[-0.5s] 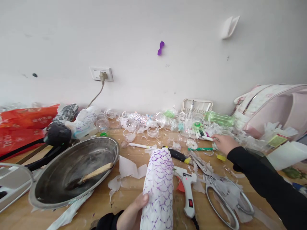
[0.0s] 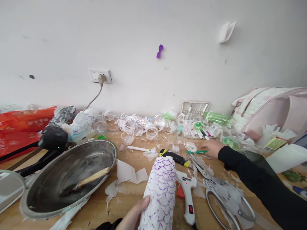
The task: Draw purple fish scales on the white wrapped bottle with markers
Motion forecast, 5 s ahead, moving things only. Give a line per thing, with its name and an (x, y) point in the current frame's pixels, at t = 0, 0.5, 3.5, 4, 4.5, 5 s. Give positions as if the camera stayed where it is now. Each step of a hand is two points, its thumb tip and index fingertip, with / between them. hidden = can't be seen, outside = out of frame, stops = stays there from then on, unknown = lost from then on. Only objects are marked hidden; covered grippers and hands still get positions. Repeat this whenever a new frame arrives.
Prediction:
white wrapped bottle with purple scales: (160, 195) (163, 201) hidden (162, 208) (161, 213) (161, 215)
green marker: (198, 152) (213, 144) (208, 211) (190, 227) outside outside
right hand: (202, 150)/(203, 148) (205, 147)/(207, 146) (186, 195)/(200, 214) unknown

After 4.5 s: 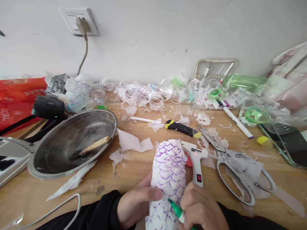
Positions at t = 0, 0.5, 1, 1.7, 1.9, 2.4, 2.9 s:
white wrapped bottle with purple scales: (167, 185) (167, 185) (167, 185) (157, 178) stops
green marker: (182, 217) (188, 219) (200, 220) (221, 146) (227, 145) (218, 147) (217, 147)
left hand: (163, 196)/(176, 169) (162, 193)/(175, 169) (162, 194)/(176, 168) (143, 172)/(173, 169) (144, 167)/(172, 168) stops
right hand: (182, 213)/outside (188, 210)/outside (187, 210)/(197, 228) (225, 146)/(226, 138) (228, 142)/(236, 129) (220, 143)/(217, 152) (219, 141)/(207, 146)

